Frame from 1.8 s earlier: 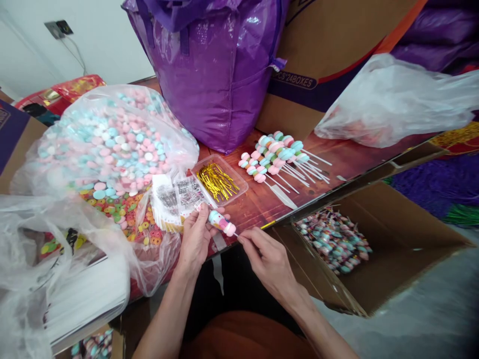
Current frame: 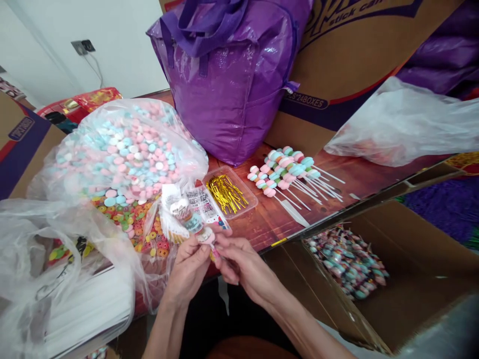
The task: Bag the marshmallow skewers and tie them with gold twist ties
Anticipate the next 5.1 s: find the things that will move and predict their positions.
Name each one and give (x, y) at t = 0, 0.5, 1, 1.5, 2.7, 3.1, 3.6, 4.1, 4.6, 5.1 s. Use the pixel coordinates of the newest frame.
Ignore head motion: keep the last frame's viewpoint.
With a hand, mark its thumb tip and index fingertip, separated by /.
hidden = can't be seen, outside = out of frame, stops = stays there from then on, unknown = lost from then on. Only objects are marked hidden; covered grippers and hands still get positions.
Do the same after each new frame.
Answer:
marshmallow skewer: (194, 223) (184, 209) (196, 203) (228, 207) (230, 212) (230, 213) (211, 273) (212, 229) hidden hidden
clear printed candy bag: (193, 222) (184, 208) (196, 201) (229, 204) (230, 211) (229, 212) (211, 275) (211, 227) hidden hidden
gold twist tie: hidden hidden (221, 195) (223, 231) (231, 239) (229, 238) (230, 251) (229, 262) hidden hidden
left hand: (214, 242)/(218, 243) (193, 226)/(189, 231) (200, 221)/(198, 222) (226, 232)/(220, 233) (232, 234)/(228, 240) (235, 239)/(228, 238) (200, 232)/(226, 247) (232, 252)/(234, 259) (193, 222)/(196, 224) (195, 221)/(186, 214)
right hand: (213, 242)/(217, 265) (215, 190)/(212, 191) (223, 195)/(219, 200) (227, 235)/(231, 238) (239, 238)/(239, 249) (239, 246)/(226, 242) (232, 244)/(232, 256) (229, 262)/(225, 277) (311, 246)/(300, 240) (220, 259)/(218, 257)

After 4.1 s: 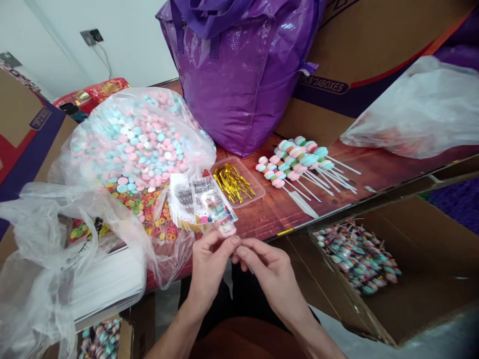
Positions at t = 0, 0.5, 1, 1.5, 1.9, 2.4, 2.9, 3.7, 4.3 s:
clear printed candy bag: hidden (198, 196) (197, 199) (202, 212) (199, 210) (226, 223) (239, 218) (220, 199) (215, 207)
marshmallow skewer: hidden hidden hidden hidden hidden hidden hidden (276, 206) (262, 222)
left hand: (238, 236)/(240, 243) (200, 210)/(203, 211) (202, 207)/(194, 201) (197, 216)/(201, 229) (202, 217)/(202, 213) (227, 216)/(228, 218) (234, 207)/(226, 207) (207, 194)/(211, 200) (216, 198)/(214, 204)
right hand: (236, 245)/(232, 259) (319, 234)/(309, 228) (226, 243)/(224, 241) (218, 229)/(218, 214) (215, 224)/(212, 218) (248, 222)/(247, 241) (268, 215)/(274, 238) (309, 229)/(303, 230) (299, 238)/(292, 241)

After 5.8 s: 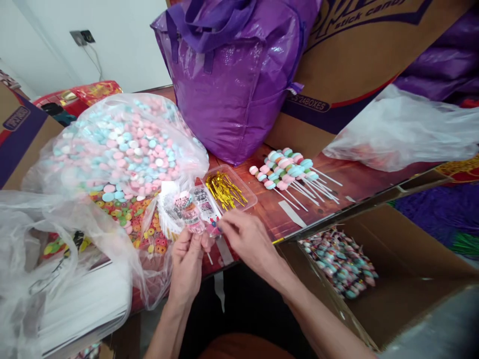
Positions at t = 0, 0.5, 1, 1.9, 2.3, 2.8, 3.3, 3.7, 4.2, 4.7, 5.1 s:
clear printed candy bag: (191, 213) (192, 208) (196, 202) (222, 205) (229, 211) (230, 209) (228, 208) (218, 234) (250, 234) hidden hidden
marshmallow skewer: (192, 216) (193, 211) (196, 205) (221, 207) (228, 213) (229, 210) (228, 209) (217, 236) (250, 234) hidden hidden
gold twist tie: hidden hidden (236, 193) (221, 228) (226, 242) (230, 237) (229, 231) (219, 246) (266, 263) hidden hidden
clear printed candy bag: hidden hidden hidden hidden hidden hidden hidden hidden hidden (198, 209) (210, 224)
left hand: (204, 234)/(205, 240) (200, 229)/(195, 231) (201, 221)/(196, 221) (220, 223)/(214, 230) (226, 235)/(220, 241) (230, 233)/(225, 233) (228, 231)/(229, 229) (207, 243)/(217, 257) (242, 248)/(246, 252) (205, 222)/(204, 227) (226, 239)/(224, 246)
right hand: (221, 220)/(221, 232) (230, 195)/(226, 196) (234, 194)/(228, 195) (222, 228)/(223, 235) (229, 236)/(231, 244) (237, 235)/(230, 238) (236, 236)/(228, 242) (226, 246)/(221, 254) (274, 267)/(269, 264) (281, 254)/(275, 248) (234, 228)/(234, 234)

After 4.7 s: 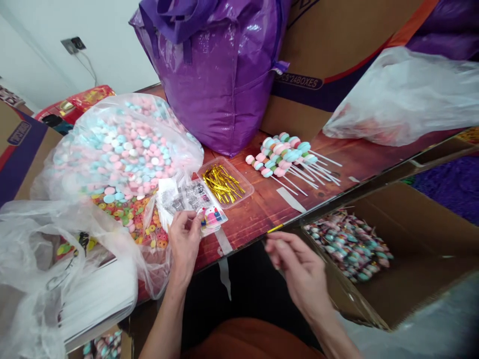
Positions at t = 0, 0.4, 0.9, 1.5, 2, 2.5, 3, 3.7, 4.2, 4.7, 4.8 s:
clear printed candy bag: (194, 203) (204, 217) (225, 225) (219, 208) (210, 206) (210, 206) (208, 209) (204, 207) (212, 208) (211, 212) (204, 210)
marshmallow skewer: hidden hidden hidden hidden (284, 162) (258, 210) (238, 223) (235, 222) (229, 218) (221, 216) (219, 218)
left hand: (201, 215)/(201, 220) (220, 229)/(219, 237) (227, 218)/(224, 221) (211, 200)/(210, 207) (200, 201)/(203, 206) (200, 201)/(202, 207) (211, 203)/(210, 203) (217, 204)/(218, 208) (225, 208)/(227, 209) (224, 211)/(226, 213) (217, 208)/(222, 212)
right hand: (277, 240)/(272, 235) (227, 218)/(228, 224) (246, 214)/(251, 234) (280, 174)/(279, 191) (302, 177)/(293, 179) (296, 227)/(283, 223) (271, 235)/(261, 236) (262, 239)/(271, 259) (250, 239)/(257, 256) (242, 234)/(239, 246) (243, 237)/(240, 249)

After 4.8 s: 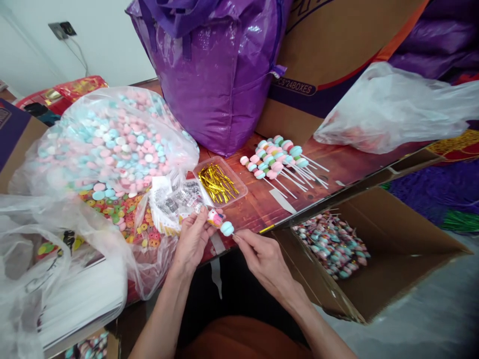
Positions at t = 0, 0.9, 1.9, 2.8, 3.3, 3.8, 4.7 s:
clear printed candy bag: (198, 209) (206, 214) (204, 215) (178, 217) (179, 203) (187, 198) (212, 197)
marshmallow skewer: (213, 217) (211, 216) (204, 215) (179, 218) (180, 206) (187, 201) (211, 199)
gold twist tie: hidden hidden hidden hidden hidden (232, 193) (211, 220)
left hand: (211, 207)/(216, 212) (219, 211)/(226, 215) (218, 215)/(225, 220) (195, 232)/(201, 238) (187, 221)/(183, 229) (191, 217)/(188, 222) (209, 217)/(205, 225)
right hand: (236, 236)/(233, 248) (226, 229)/(227, 243) (229, 231)/(222, 237) (203, 232)/(209, 254) (222, 185)/(218, 187) (234, 187)/(232, 187) (214, 221)/(214, 229)

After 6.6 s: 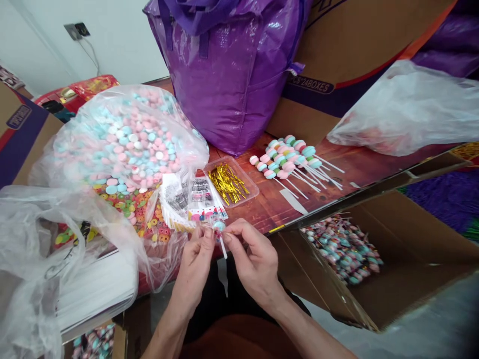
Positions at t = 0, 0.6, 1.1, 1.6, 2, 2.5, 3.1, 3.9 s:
clear printed candy bag: (216, 225) (344, 219) hidden hidden hidden hidden hidden hidden
marshmallow skewer: (218, 227) (343, 220) hidden hidden hidden hidden hidden hidden
gold twist tie: (220, 235) (329, 242) hidden hidden hidden hidden hidden hidden
clear printed candy bag: hidden (195, 195) (192, 194) (212, 201) (220, 223) (223, 213) (212, 205) (207, 211)
marshmallow skewer: hidden hidden hidden hidden hidden hidden (277, 169) (249, 225)
left hand: (211, 229)/(224, 243) (201, 210)/(203, 204) (191, 208)/(190, 202) (220, 216)/(213, 216) (225, 214)/(225, 220) (217, 204)/(211, 211) (204, 195)/(203, 204) (202, 200)/(203, 207)
right hand: (229, 232)/(226, 244) (323, 241)/(311, 238) (234, 245)/(229, 250) (220, 223)/(221, 229) (236, 222)/(246, 240) (268, 200)/(266, 216) (302, 189)/(295, 193) (291, 241)/(285, 243)

